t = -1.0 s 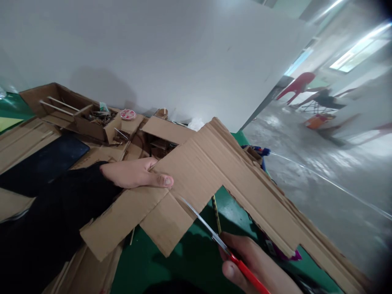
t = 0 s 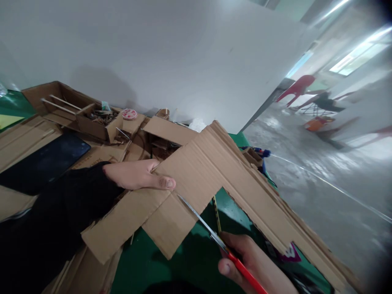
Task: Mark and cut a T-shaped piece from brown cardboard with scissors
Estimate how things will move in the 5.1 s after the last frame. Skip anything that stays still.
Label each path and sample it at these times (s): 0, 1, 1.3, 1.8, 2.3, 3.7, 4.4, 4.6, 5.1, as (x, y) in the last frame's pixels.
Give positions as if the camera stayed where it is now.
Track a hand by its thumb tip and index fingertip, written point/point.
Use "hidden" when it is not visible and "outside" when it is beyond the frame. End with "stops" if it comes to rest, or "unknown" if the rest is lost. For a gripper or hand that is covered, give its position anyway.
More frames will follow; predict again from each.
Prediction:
large notched brown cardboard piece: (216, 171) (216, 172) (216, 173) (218, 173) (217, 173) (217, 172) (219, 172) (218, 171) (211, 158)
small square cardboard offcut: (170, 225) (171, 227) (172, 227) (171, 230) (170, 229) (173, 228) (174, 230) (174, 230) (159, 240)
left hand: (177, 189)/(174, 179) (183, 191)/(179, 184) (181, 191)/(180, 182) (180, 194)/(179, 190) (177, 193)/(180, 189) (181, 190)/(177, 183) (181, 196)/(182, 191) (181, 196)/(180, 189) (178, 176)/(172, 183)

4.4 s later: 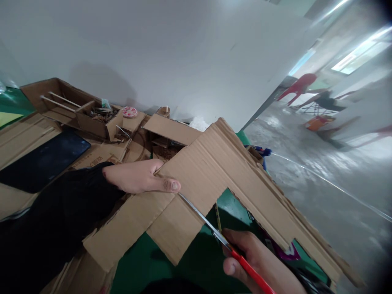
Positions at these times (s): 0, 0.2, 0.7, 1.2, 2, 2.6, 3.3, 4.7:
large notched brown cardboard piece: (220, 171) (220, 169) (213, 157) (229, 105) (204, 108) (198, 107) (199, 110) (193, 113)
red and yellow handled scissors: (225, 243) (225, 243) (227, 238) (227, 240) (200, 230) (198, 224) (197, 223) (193, 221)
small square cardboard offcut: (175, 229) (175, 229) (152, 240) stops
left hand: (182, 195)/(183, 189) (183, 194)/(181, 188) (179, 174)/(173, 182) (180, 147)/(185, 168) (163, 175)/(166, 165) (167, 178)/(162, 158) (166, 174)/(165, 159) (168, 172)/(166, 166)
right hand: (223, 268)/(230, 261) (221, 267)/(231, 261) (221, 261)/(233, 257) (239, 275)/(213, 235) (191, 279)/(169, 212) (190, 278)/(169, 208) (187, 272)/(171, 205) (179, 253)/(167, 203)

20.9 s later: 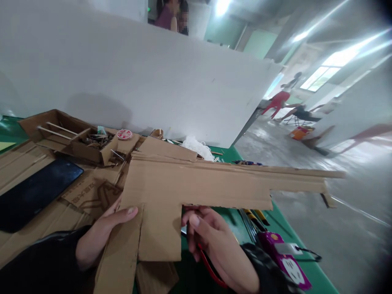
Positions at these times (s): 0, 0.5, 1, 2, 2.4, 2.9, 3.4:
large notched brown cardboard piece: (188, 189) (188, 191) (182, 181) (186, 190) (187, 192) (188, 189) (157, 210)
left hand: (140, 206)/(136, 188) (142, 207)/(135, 189) (139, 203)/(133, 186) (143, 206)/(136, 189) (144, 206)/(136, 189) (144, 203)/(142, 186) (136, 200)/(143, 179)
right hand: (191, 214)/(185, 217) (186, 209)/(185, 219) (193, 211)/(197, 216) (189, 205)/(189, 213) (189, 207)/(191, 216) (185, 212)/(191, 226) (119, 194)/(126, 204)

